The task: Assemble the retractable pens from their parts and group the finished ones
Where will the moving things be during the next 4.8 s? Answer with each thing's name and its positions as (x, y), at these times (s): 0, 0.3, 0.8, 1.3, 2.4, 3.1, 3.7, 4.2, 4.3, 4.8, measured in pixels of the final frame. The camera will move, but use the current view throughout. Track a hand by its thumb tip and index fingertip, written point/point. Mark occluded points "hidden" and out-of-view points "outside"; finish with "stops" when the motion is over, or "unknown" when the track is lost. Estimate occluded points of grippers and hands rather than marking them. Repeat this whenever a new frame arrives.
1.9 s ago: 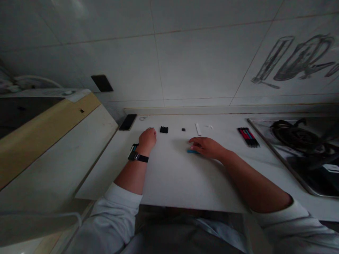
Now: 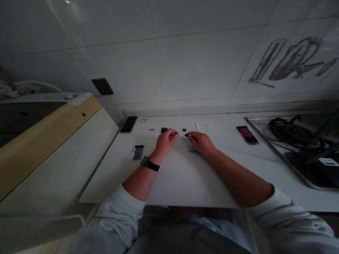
left hand: (176, 136)/(177, 134) (180, 137)/(180, 136) (181, 138)/(181, 138) (180, 138)/(180, 141) (179, 138)/(180, 138) (180, 139)/(180, 140) stops

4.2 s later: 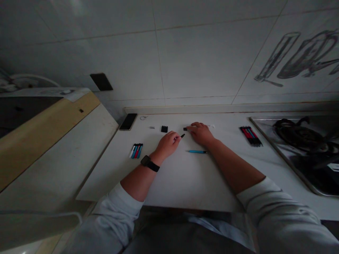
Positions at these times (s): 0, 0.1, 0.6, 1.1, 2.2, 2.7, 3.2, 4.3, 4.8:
right hand: (192, 132)/(187, 128) (192, 132)/(188, 129) (193, 131)/(188, 129) (196, 131)/(192, 130) (194, 135)/(192, 134) (189, 137)/(187, 136) (208, 129)/(204, 126) (206, 137)/(205, 137) (206, 135)/(203, 136)

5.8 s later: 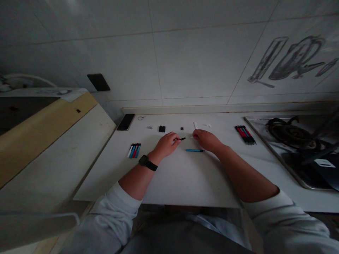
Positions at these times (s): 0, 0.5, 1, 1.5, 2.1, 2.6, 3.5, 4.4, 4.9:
blue pen barrel with black clicker: (194, 150) (194, 150) (194, 150) (194, 150) (194, 150) (192, 150) (196, 133) (190, 140) (190, 141)
thin pen refill: (193, 136) (189, 137) (188, 139) (188, 140) (191, 140) (184, 131) (185, 134) hidden hidden
right hand: (197, 137)/(194, 139) (191, 138)/(189, 139) (188, 140)/(185, 140) (187, 139)/(183, 138) (195, 128)/(189, 127) (191, 153)/(190, 151) (192, 134)/(191, 133) (189, 140)/(186, 140) (188, 140)/(187, 141)

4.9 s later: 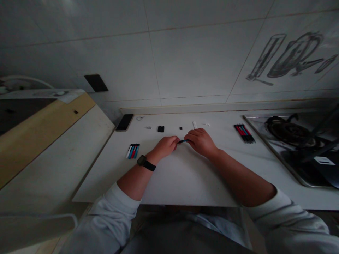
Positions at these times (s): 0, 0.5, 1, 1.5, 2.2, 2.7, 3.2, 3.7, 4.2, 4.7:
blue pen barrel with black clicker: (188, 140) (187, 139) (188, 139) (187, 139) (188, 139) (188, 139) (188, 140) (186, 133) (195, 130) (198, 128)
black pen grip section: (181, 142) (179, 139) (179, 139) (180, 139) (181, 138) (181, 138) (181, 138) (178, 136) (194, 141) (196, 140)
left hand: (176, 142)/(177, 147) (179, 141)/(180, 138) (178, 141)/(177, 138) (178, 141)/(177, 139) (177, 138)/(177, 143) (176, 138)/(178, 142) (178, 139)/(178, 140) (177, 139)/(176, 139) (178, 138)/(179, 142) (179, 143)/(177, 144)
right hand: (187, 140)/(186, 141) (186, 140)/(185, 139) (186, 139)/(185, 139) (186, 139)/(185, 139) (186, 140)/(185, 139) (186, 139)/(185, 139) (186, 140)/(184, 139) (188, 133)/(188, 131) (195, 125)/(197, 121) (198, 123)/(199, 119)

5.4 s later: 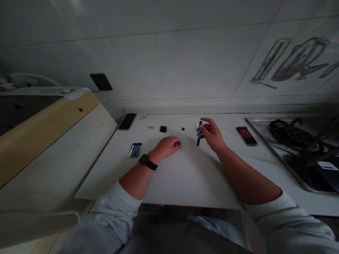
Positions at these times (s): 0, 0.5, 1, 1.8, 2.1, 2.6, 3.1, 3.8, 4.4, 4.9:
blue pen barrel with black clicker: (200, 131) (217, 119) (242, 121) (236, 129) (237, 129) hidden hidden hidden (239, 133) (239, 133)
black pen grip section: (198, 142) (213, 131) hidden hidden hidden hidden hidden hidden hidden hidden
left hand: (180, 147)/(180, 146) (180, 147)/(180, 146) (179, 147)/(179, 146) (179, 147)/(179, 146) (179, 147)/(179, 146) (180, 147)/(179, 146) (180, 147)/(179, 146) (180, 147)/(179, 146) (152, 133)/(152, 133) (144, 144)/(138, 145)
right hand: (199, 126)/(201, 122) (218, 116)/(221, 109) (240, 122)/(240, 121) (238, 130)/(238, 130) (238, 131)/(238, 129) (236, 129)/(237, 125) (236, 129)/(237, 126) (244, 110)/(235, 111) (187, 147)/(186, 149) (187, 147)/(186, 149)

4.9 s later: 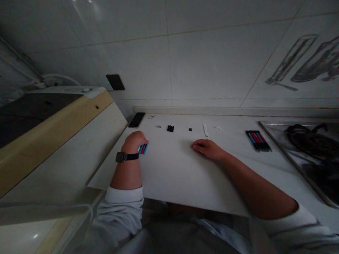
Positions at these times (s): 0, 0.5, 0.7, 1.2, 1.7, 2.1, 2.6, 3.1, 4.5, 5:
blue pen barrel with black clicker: (146, 149) (149, 149) (150, 149) (182, 144) (185, 139) (189, 133) (188, 136) (186, 135) (191, 134) (194, 139)
left hand: (151, 142)/(146, 142) (155, 146)/(150, 146) (153, 147)/(154, 145) (184, 146)/(187, 145) (191, 142)/(189, 137) (192, 135)/(192, 133) (192, 137)/(192, 137) (189, 135)/(189, 136) (191, 139)/(193, 139) (193, 143)/(194, 142)
right hand: (193, 148)/(192, 150) (193, 148)/(192, 149) (193, 148)/(192, 149) (191, 149)/(190, 150) (191, 142)/(192, 148) (189, 144)/(191, 147) (189, 146)/(192, 150) (207, 131)/(203, 131) (225, 131)/(222, 131) (202, 134)/(202, 134)

